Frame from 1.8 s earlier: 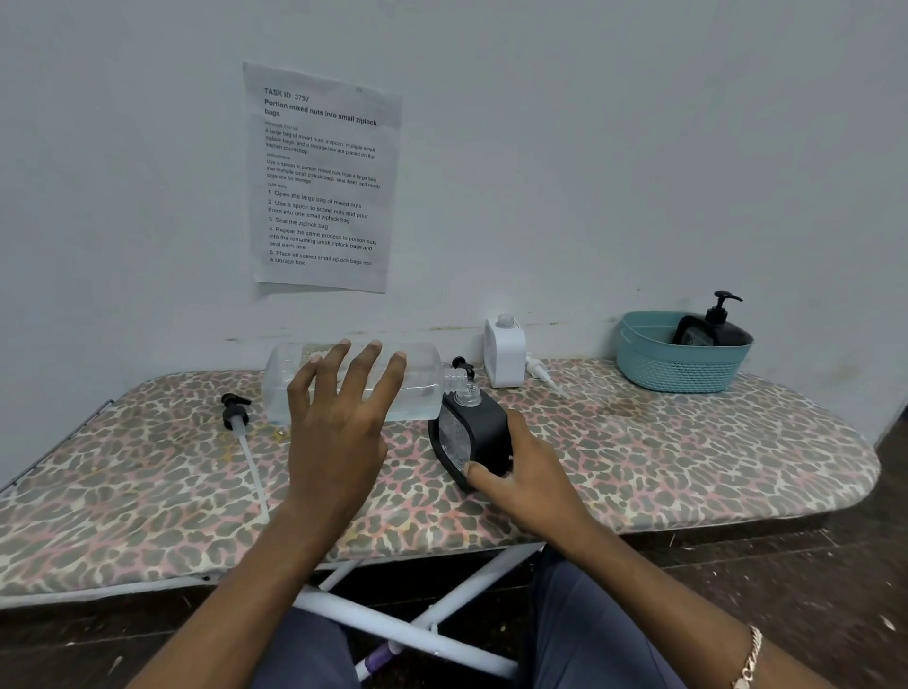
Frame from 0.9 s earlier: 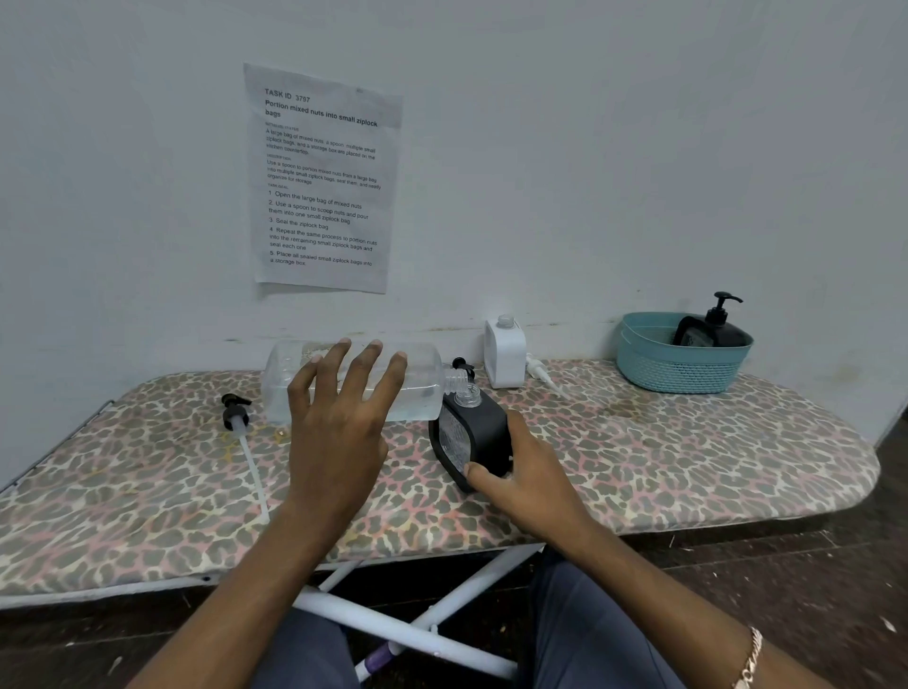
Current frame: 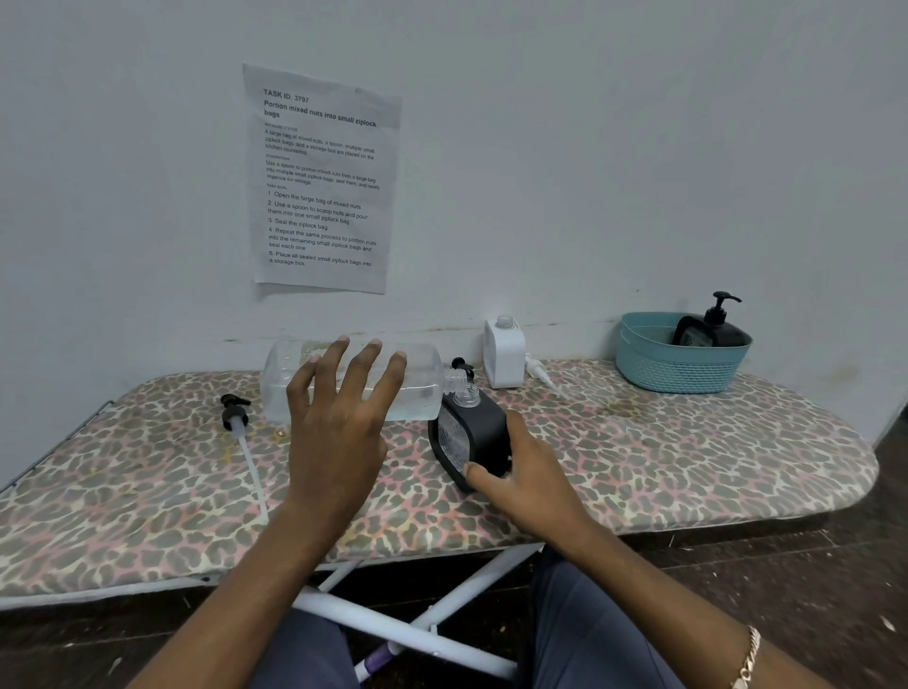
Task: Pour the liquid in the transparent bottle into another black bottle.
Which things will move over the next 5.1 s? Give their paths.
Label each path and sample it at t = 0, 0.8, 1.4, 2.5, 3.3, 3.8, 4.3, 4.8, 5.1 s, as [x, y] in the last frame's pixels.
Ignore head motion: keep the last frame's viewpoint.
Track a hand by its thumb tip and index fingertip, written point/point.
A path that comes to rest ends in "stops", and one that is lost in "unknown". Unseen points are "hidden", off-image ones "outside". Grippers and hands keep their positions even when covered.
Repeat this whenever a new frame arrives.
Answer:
left hand: [336, 428]/[381, 363] [337, 426]/[380, 363] [338, 425]/[381, 362] [337, 425]/[380, 363] [338, 426]/[379, 364] [339, 427]/[380, 364] [341, 429]/[381, 365] [344, 433]/[381, 364] [364, 433]/[382, 362]

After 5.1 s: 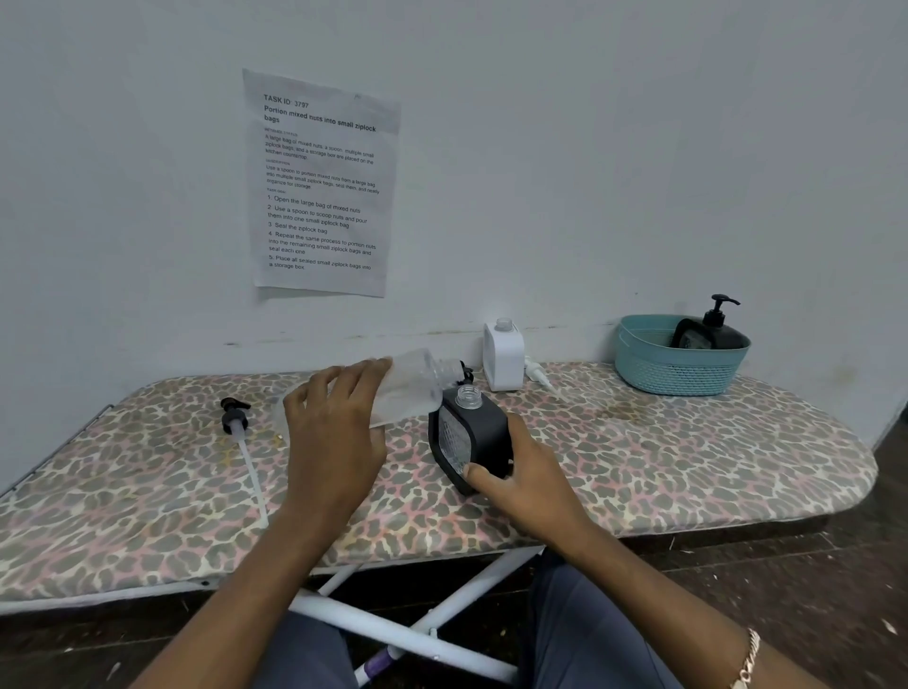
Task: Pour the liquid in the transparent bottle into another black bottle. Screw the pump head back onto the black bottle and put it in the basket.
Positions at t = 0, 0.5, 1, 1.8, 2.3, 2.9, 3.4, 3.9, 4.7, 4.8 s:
transparent plastic bottle: [365, 393] [345, 382] [347, 398] stops
black square dispenser bottle: [470, 442] [470, 441] [470, 442] [460, 439] [441, 442] [435, 433] stops
black pump head: [465, 372] [465, 372] [465, 372] [465, 372] [465, 372] [465, 372] [460, 378] [436, 346] [439, 320] [435, 344]
left hand: [363, 437]/[381, 366] [367, 395]/[332, 369] [375, 416]/[335, 395] [404, 398]/[366, 388] [470, 464]/[420, 412] [437, 466]/[417, 423] [438, 459]/[414, 431] stops
right hand: [469, 465]/[484, 418] [468, 464]/[483, 416] [465, 464]/[481, 420] [447, 476]/[463, 443] [460, 491]/[446, 434] [479, 353]/[480, 353] [458, 361]/[455, 362] [433, 351]/[445, 343] [450, 331]/[442, 315] [445, 353]/[438, 336]

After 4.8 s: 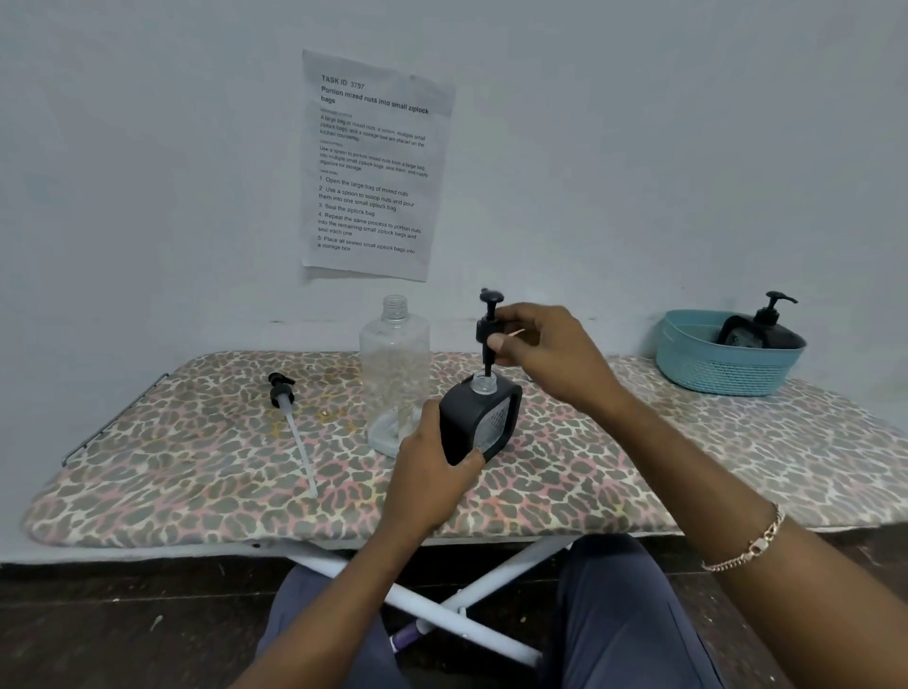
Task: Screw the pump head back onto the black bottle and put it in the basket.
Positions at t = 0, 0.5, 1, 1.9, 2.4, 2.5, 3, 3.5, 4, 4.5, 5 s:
black pump head: [488, 328] [487, 366] [489, 364] [489, 363] [487, 363] [487, 362] [485, 363] [493, 367] [484, 364] [482, 362] [488, 369]
left hand: [481, 447]/[461, 416] [481, 446]/[462, 418] [481, 446]/[461, 417] [480, 446]/[462, 416] [481, 445]/[462, 416] [481, 446]/[461, 416] [481, 446]/[461, 416] [483, 446]/[468, 414] [480, 450]/[460, 424] [482, 449]/[452, 430] [486, 438]/[467, 398]
right hand: [495, 338]/[488, 321] [485, 385]/[490, 365] [490, 392]/[479, 365] [469, 381]/[481, 363] [474, 383]/[479, 369] [471, 381]/[477, 367] [476, 387]/[478, 356] [489, 387]/[474, 365] [477, 385]/[470, 360] [472, 377]/[473, 356] [474, 407]/[471, 367]

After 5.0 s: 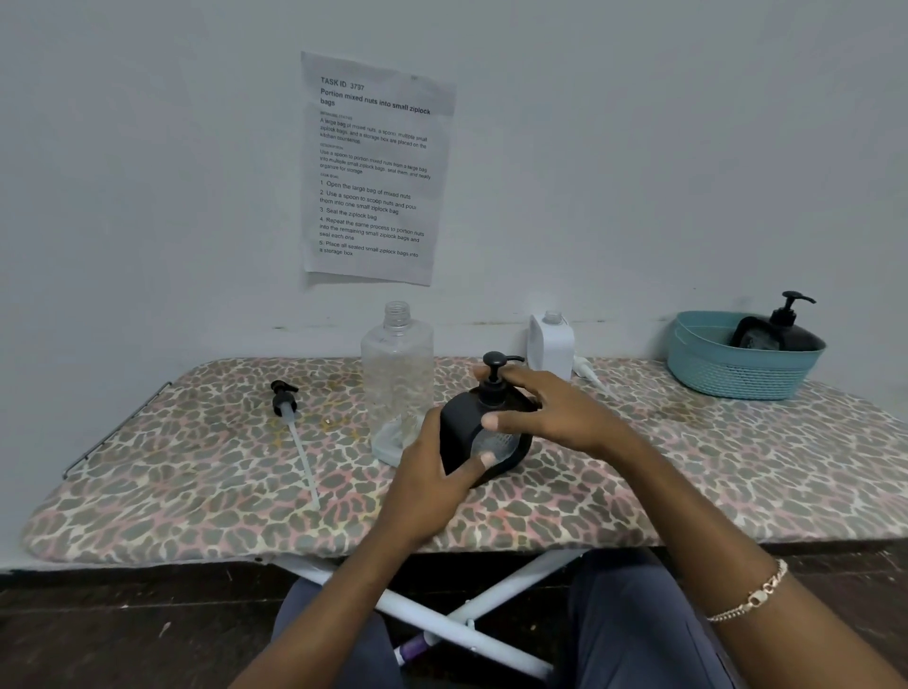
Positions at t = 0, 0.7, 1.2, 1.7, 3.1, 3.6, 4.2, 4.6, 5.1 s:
black square dispenser bottle: [485, 433] [503, 434] [601, 362] [739, 276] [742, 330] [743, 330] [738, 338] [739, 335] [739, 326]
black pump head: [494, 376] [511, 378] [621, 305] [768, 220] [752, 300] [752, 301] [748, 311] [749, 310] [757, 298]
left hand: [493, 448]/[473, 406] [466, 438]/[464, 424] [567, 358]/[558, 346] [718, 271]/[698, 253] [721, 333]/[720, 330] [724, 336]/[719, 330] [720, 346]/[713, 339] [723, 345]/[717, 338] [707, 329]/[695, 299]
right hand: [480, 416]/[477, 374] [520, 427]/[524, 397] [614, 350]/[641, 352] [752, 260]/[781, 264] [732, 328]/[764, 341] [734, 325]/[764, 344] [728, 338]/[754, 344] [727, 337]/[754, 343] [724, 317]/[740, 316]

